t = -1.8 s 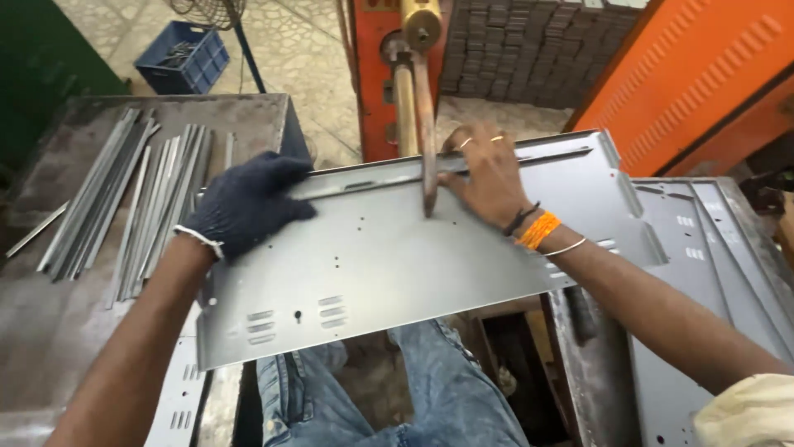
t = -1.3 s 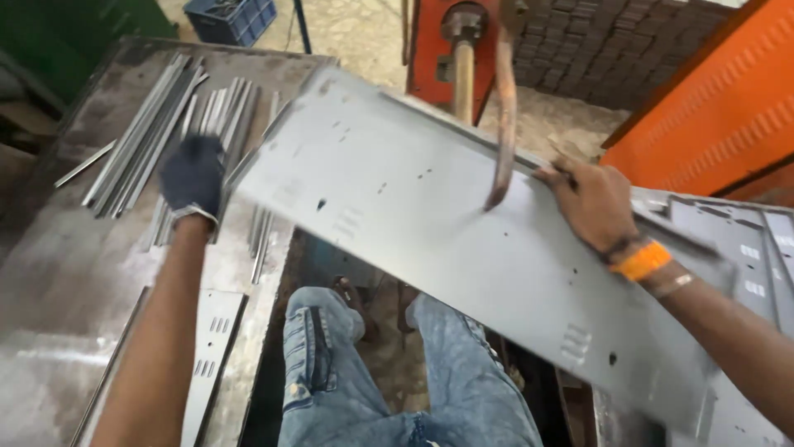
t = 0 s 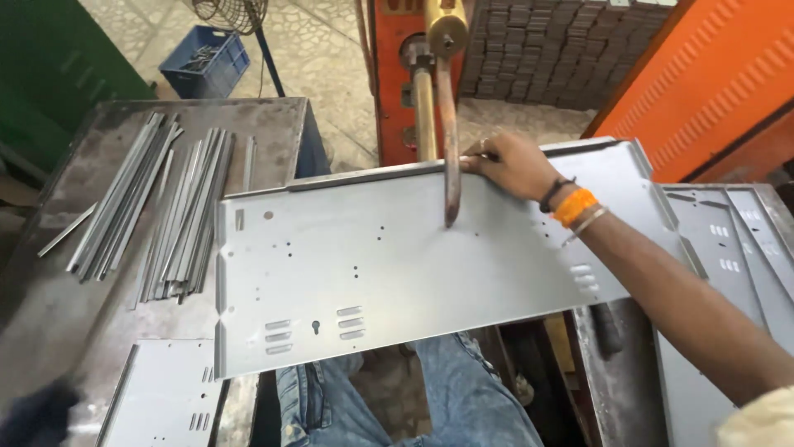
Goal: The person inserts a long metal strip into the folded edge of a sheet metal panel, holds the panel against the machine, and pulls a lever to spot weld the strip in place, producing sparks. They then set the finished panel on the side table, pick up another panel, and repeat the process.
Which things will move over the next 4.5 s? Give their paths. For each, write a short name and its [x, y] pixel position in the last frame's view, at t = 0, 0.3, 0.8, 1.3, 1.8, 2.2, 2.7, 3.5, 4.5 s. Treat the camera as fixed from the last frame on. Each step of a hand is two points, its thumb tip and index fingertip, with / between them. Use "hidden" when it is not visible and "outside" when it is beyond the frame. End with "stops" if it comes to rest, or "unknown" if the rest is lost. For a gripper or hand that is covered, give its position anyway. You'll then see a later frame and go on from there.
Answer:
grey sheet metal panel with vents: [440, 255] [439, 257] [442, 261] [439, 256] [445, 252] [440, 260] [444, 301] [505, 303] [593, 307]
long metal guide strip: [453, 165] [449, 167] [467, 167] [447, 169] [446, 165] [448, 172] [457, 208] [510, 210] [583, 211]
thin metal strip: hidden hidden [471, 176] [448, 177] [444, 174] [455, 180] [463, 218] [515, 220] [587, 220]
right hand: [466, 160]/[468, 155] [462, 164]/[467, 160] [465, 181]/[463, 164] [462, 171]/[464, 163] [461, 167]/[463, 162] [460, 176]/[470, 171] [470, 214]/[488, 216] [515, 217]/[537, 213] [586, 222]/[622, 228]

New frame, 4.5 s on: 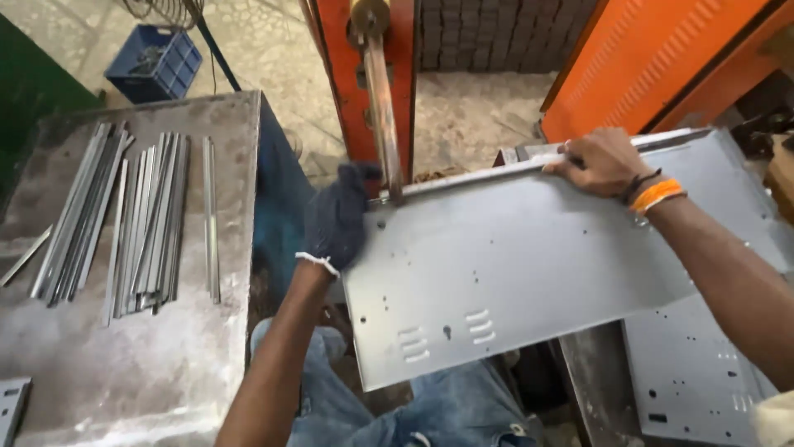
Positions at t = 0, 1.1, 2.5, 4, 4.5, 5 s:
grey sheet metal panel with vents: [552, 255] [311, 302] [248, 328] outside outside outside
long metal guide strip: [533, 164] [299, 209] [227, 246] [451, 274] [354, 320] [611, 280]
thin metal strip: [533, 170] [298, 215] [226, 253] hidden hidden hidden
left hand: [348, 173]/[373, 179] [350, 213]/[338, 202] [295, 244]/[259, 249] [91, 429]/[95, 421] [242, 333]/[258, 320] [430, 307]/[438, 303]
right hand: [544, 176]/[580, 178] [411, 188]/[435, 192] [440, 196]/[429, 191] [519, 293]/[529, 282] [391, 327]/[401, 318] [577, 260]/[593, 258]

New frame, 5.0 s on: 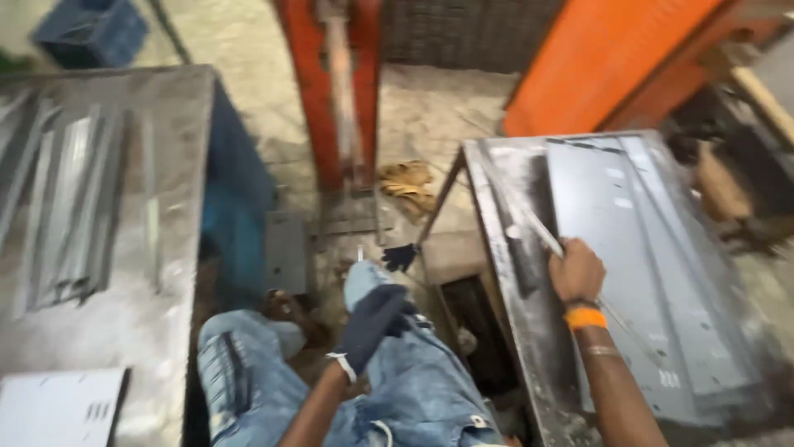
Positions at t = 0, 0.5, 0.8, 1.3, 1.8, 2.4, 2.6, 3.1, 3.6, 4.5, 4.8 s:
long metal guide strip: [571, 267] [581, 233] [556, 209] [512, 175] [571, 139] [361, 112] [359, 104] [365, 107] [373, 109] [414, 99] [410, 99]
grey sheet metal panel with vents: [614, 273] [625, 268] [593, 258] [453, 264] [335, 225] [345, 181] [347, 183] [337, 179] [347, 179] [326, 164] [316, 159]
thin metal strip: [151, 205] [151, 205] [151, 205] [151, 205] [151, 205] hidden hidden hidden hidden [167, 202] [167, 214]
left hand: [399, 297]/[408, 292] [512, 292]/[507, 284] [552, 285]/[532, 262] [367, 271]/[357, 235] [249, 215]/[227, 187] [226, 158]/[221, 127] [217, 141]/[222, 130] [233, 165]/[233, 143] [232, 150]/[239, 132] [189, 274]/[178, 272] [181, 311]/[179, 315]
right hand: [540, 249]/[555, 247] [567, 237]/[582, 229] [545, 205]/[555, 204] [510, 188]/[491, 189] [558, 135]/[556, 132] [376, 111]/[387, 85] [384, 93]/[392, 90] [393, 125]/[389, 105] [391, 110]/[387, 87] [426, 108]/[426, 97] [423, 104]/[422, 94]

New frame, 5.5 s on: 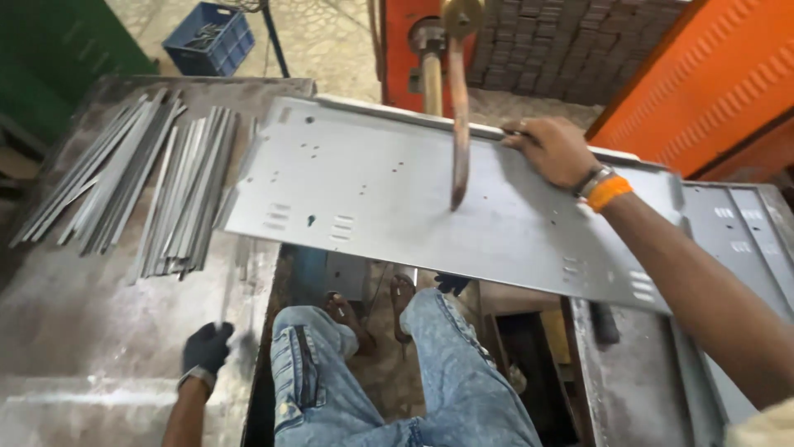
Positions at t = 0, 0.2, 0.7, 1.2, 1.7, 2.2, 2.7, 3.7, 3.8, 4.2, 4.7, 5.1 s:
long metal guide strip: [478, 129] [468, 127] [460, 130] [499, 134] [462, 131] [465, 130] [464, 132] [493, 210] [498, 200] [539, 199] [585, 198] [607, 200]
grey sheet metal panel with vents: [459, 205] [457, 204] [452, 211] [475, 219] [464, 208] [466, 208] [458, 212] [483, 303] [486, 301] [532, 300] [582, 297] [612, 296]
thin metal strip: [233, 236] [157, 199] [383, 184] [501, 142] [464, 137] [466, 136] [465, 138] [495, 217] [501, 207] [543, 207] [591, 207] [612, 209]
left hand: [227, 327]/[225, 324] [143, 350]/[158, 334] [250, 201]/[240, 194] [378, 147]/[359, 139] [297, 137]/[297, 131] [305, 138]/[306, 125] [310, 143]/[311, 134] [323, 220]/[311, 212] [333, 213]/[320, 203] [374, 209]/[366, 194] [425, 197]/[416, 178] [435, 182]/[444, 170]
right hand: [510, 139]/[508, 130] [501, 132]/[502, 130] [486, 128]/[482, 121] [501, 141]/[498, 129] [504, 137]/[499, 128] [500, 133]/[493, 123] [502, 136]/[506, 130] [529, 213]/[536, 209] [536, 207]/[547, 205] [561, 207]/[599, 212] [592, 206]/[644, 214] [615, 212]/[660, 214]

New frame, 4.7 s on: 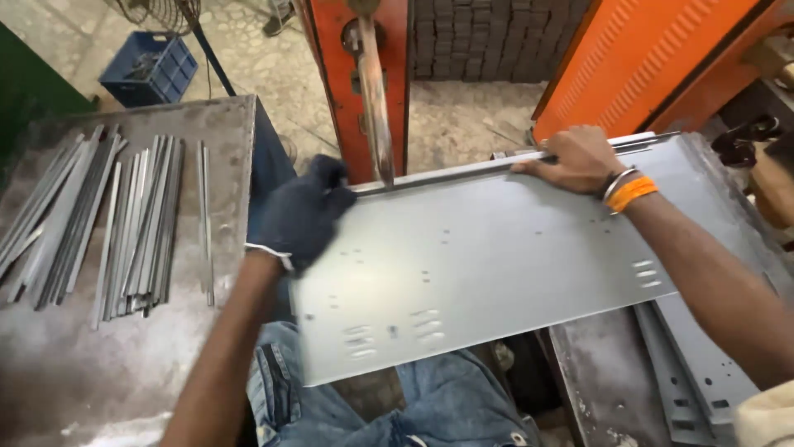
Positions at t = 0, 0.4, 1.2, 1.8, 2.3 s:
long metal guide strip: [502, 161] [524, 160] [382, 182] [317, 209] [233, 218]
grey sheet metal panel with vents: [515, 255] [543, 250] [362, 275] [333, 298] [253, 315]
thin metal strip: [502, 169] [524, 168] [382, 188] [317, 215] [233, 224]
left hand: [345, 184]/[336, 168] [348, 169]/[361, 156] [255, 212]/[239, 198] [375, 206]/[354, 203] [301, 220]/[274, 220]
right hand: [518, 169]/[569, 169] [545, 171]/[587, 166] [454, 178]/[467, 176] [429, 193]/[443, 189] [442, 188]/[450, 186]

